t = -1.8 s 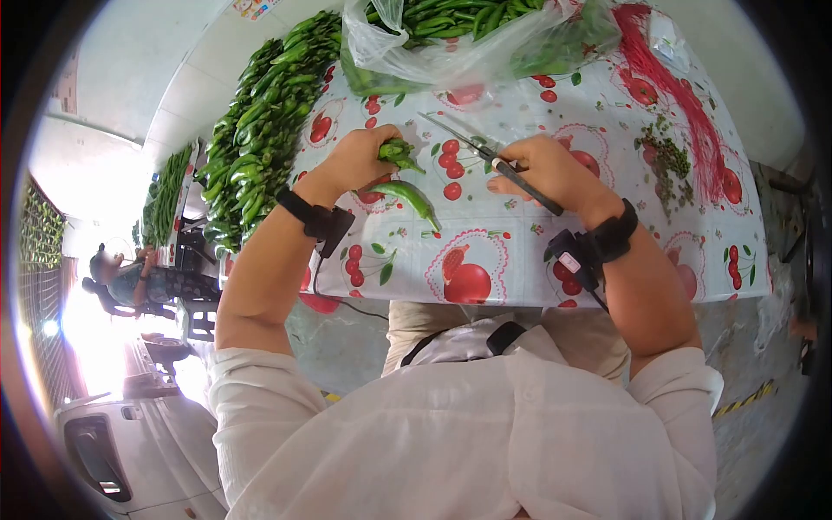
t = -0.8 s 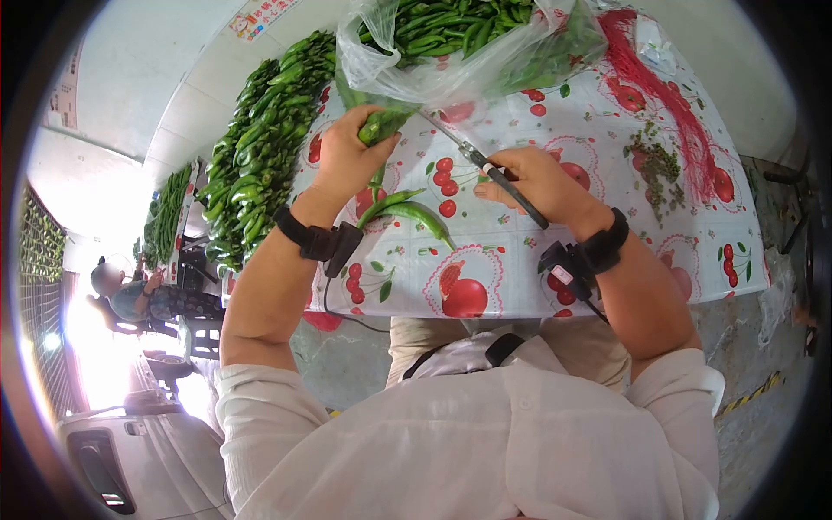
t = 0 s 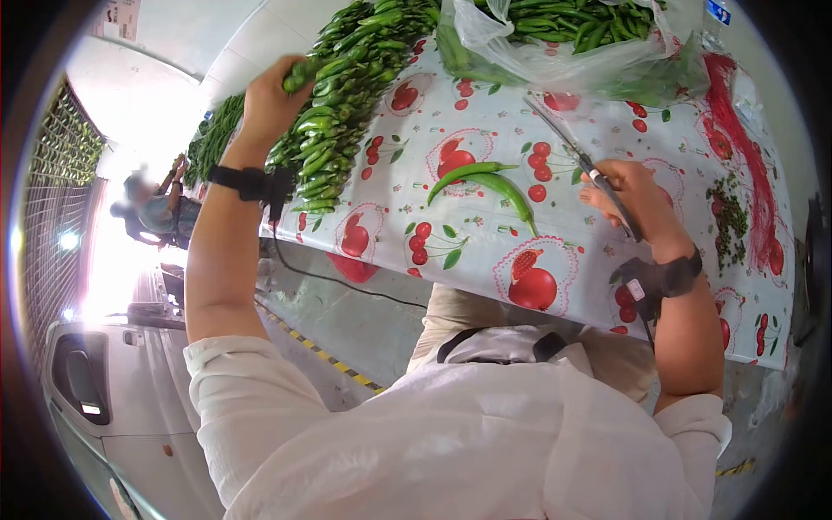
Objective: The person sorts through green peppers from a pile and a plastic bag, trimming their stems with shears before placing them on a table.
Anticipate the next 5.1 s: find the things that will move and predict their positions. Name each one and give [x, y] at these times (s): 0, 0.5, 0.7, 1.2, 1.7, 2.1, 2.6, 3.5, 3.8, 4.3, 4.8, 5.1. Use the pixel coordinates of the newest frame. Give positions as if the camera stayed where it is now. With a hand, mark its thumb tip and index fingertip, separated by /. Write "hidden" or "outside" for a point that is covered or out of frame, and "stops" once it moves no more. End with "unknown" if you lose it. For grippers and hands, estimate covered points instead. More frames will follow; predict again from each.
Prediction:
small bunch of green peppers: [298, 77] [296, 168] [293, 171] hidden hidden hidden hidden hidden hidden hidden hidden hidden
thin curved green pepper: [465, 170] [465, 170] [465, 170] [465, 170] [465, 170] [465, 170] [465, 170] [465, 170] [478, 164] [472, 120] [486, 129] [485, 133]
left hand: [309, 83]/[305, 61] [298, 176]/[303, 156] [304, 181]/[308, 156] [320, 195]/[310, 157] [322, 208]/[301, 165] [312, 219]/[304, 181] [315, 213]/[305, 180] [394, 187]/[397, 167] [477, 172]/[482, 160] [481, 124]/[474, 122] [500, 125]/[494, 126] [504, 126]/[500, 125]

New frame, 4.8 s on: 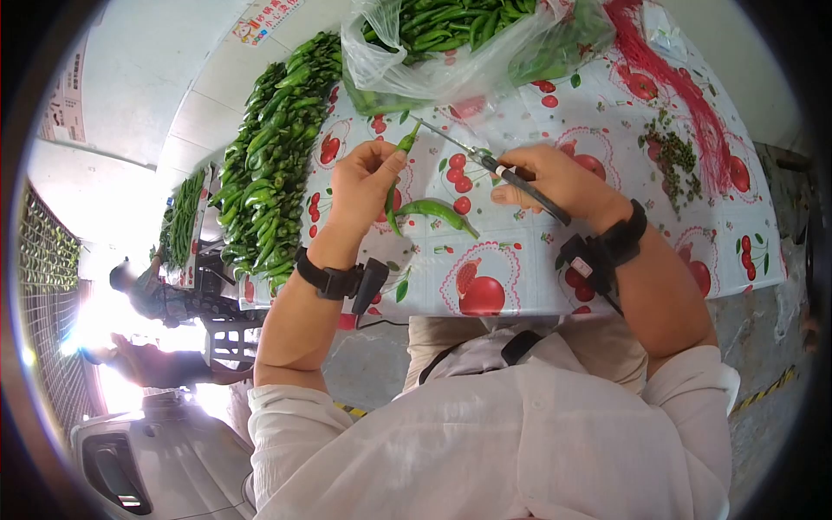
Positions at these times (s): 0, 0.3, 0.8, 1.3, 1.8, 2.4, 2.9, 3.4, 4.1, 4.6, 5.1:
thin curved green pepper: [397, 161] [397, 165] [394, 181] [392, 196] [392, 204] [255, 219] hidden hidden hidden hidden hidden
thick green pepper: [437, 209] [437, 209] [438, 215] [389, 152] [392, 162] [260, 212] hidden hidden hidden hidden hidden
left hand: [401, 156]/[398, 158] [405, 156]/[403, 156] [434, 227]/[444, 201] [403, 160]/[394, 149] [406, 171]/[405, 165] [260, 226]/[256, 201] [251, 244]/[257, 223] [255, 253]/[254, 229] [269, 238]/[260, 227] [402, 489]/[490, 482] outside/[550, 516]

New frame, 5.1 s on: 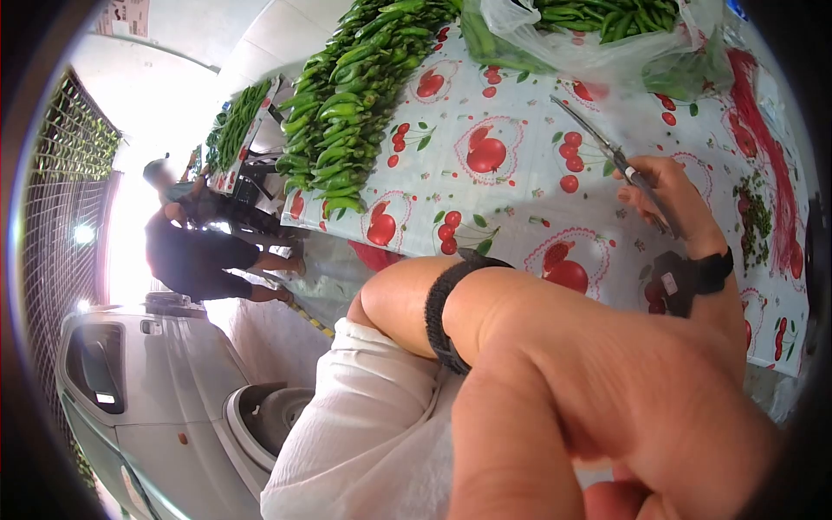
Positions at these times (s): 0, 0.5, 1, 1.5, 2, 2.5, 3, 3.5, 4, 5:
black-handled shears: [620, 160] [621, 161] [671, 112] [704, 112] stops
clear plastic bag of peppers: [595, 36] [595, 36] [595, 36] [595, 36] [611, 19] [614, 21] [616, 14] stops
left hand: outside/[652, 515] outside/[598, 517] [616, 56]/[589, 74] [645, 19]/[630, 0] [675, 48]/[646, 28] [687, 103]/[683, 86] [689, 77]/[684, 62] [693, 99]/[688, 100] [646, 87]/[640, 86] [635, 76]/[651, 65]
right hand: [624, 193]/[618, 181] [619, 192]/[628, 193] [662, 140]/[655, 126] [686, 126]/[680, 118] stops

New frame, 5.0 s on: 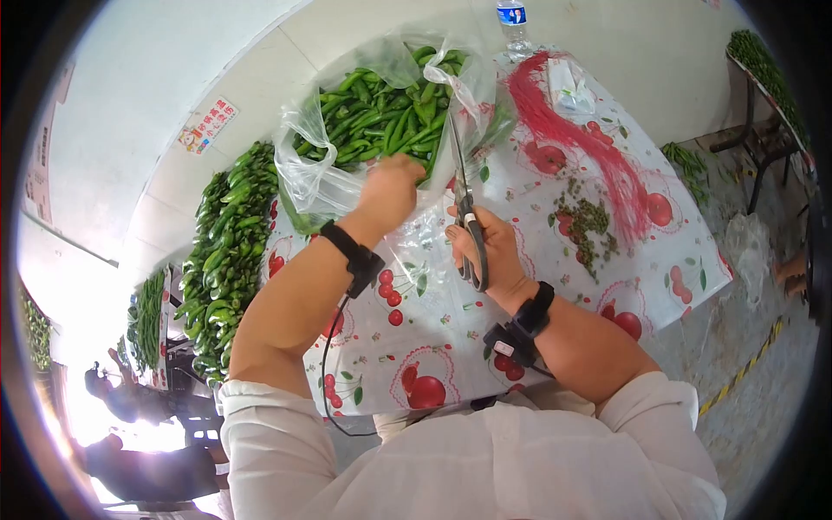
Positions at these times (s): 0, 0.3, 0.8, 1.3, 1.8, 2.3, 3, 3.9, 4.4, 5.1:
handful of green peppers: hidden hidden hidden hidden hidden hidden [339, 111] [370, 284] stops
left hand: [413, 189]/[424, 167] [429, 185]/[432, 138] [426, 175]/[432, 131] [428, 167]/[422, 142] [431, 171]/[431, 150] [419, 159]/[422, 152] [354, 114]/[333, 105] [361, 266]/[365, 230] [418, 152]/[427, 123] [460, 134]/[453, 107]

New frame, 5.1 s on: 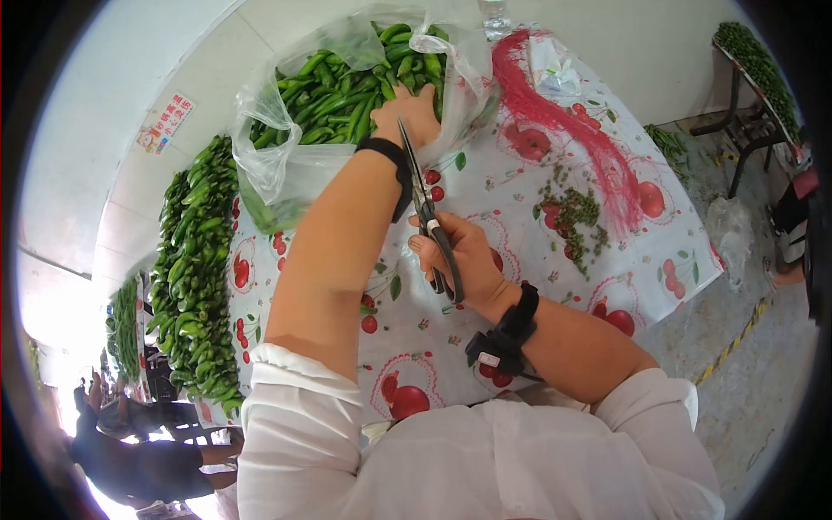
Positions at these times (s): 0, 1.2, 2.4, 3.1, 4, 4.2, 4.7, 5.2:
large handful of green peppers: hidden hidden [390, 110] [360, 111] [246, 233] [296, 292] [312, 276] [318, 295]
left hand: [433, 117]/[425, 88] [417, 120]/[408, 86] [390, 133]/[404, 108] [341, 128]/[359, 103] [240, 249]/[228, 214] [290, 307]/[285, 278] [305, 304]/[302, 263] [324, 329]/[309, 279]

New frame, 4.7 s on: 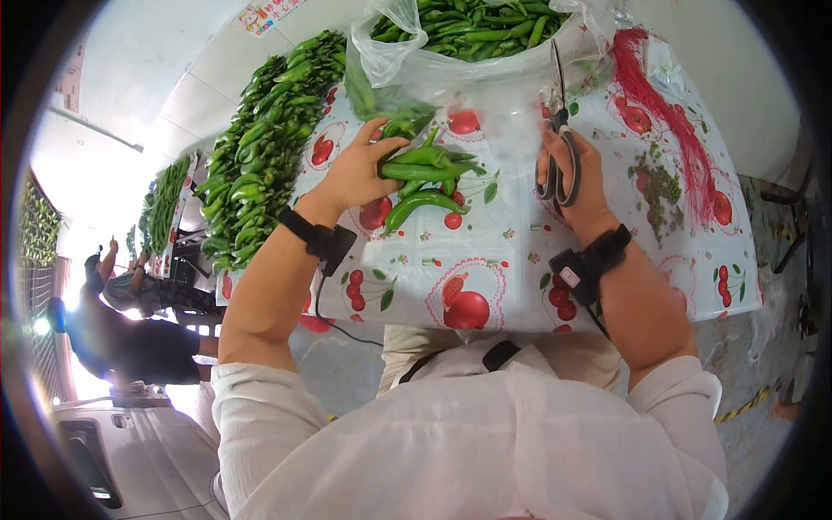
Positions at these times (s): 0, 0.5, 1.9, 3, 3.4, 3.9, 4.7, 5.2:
large handful of green peppers: [413, 156] [420, 170] [429, 174] stops
handful of long green peppers: hidden hidden hidden [548, 29] [545, 34] [527, 25] [397, 40] [401, 138]
left hand: [394, 183]/[406, 142] [407, 210]/[416, 153] [536, 38]/[514, 20] [557, 42]/[541, 22] [543, 47]/[535, 25] [519, 44]/[517, 10] [391, 77]/[391, 20] [384, 176]/[404, 127]

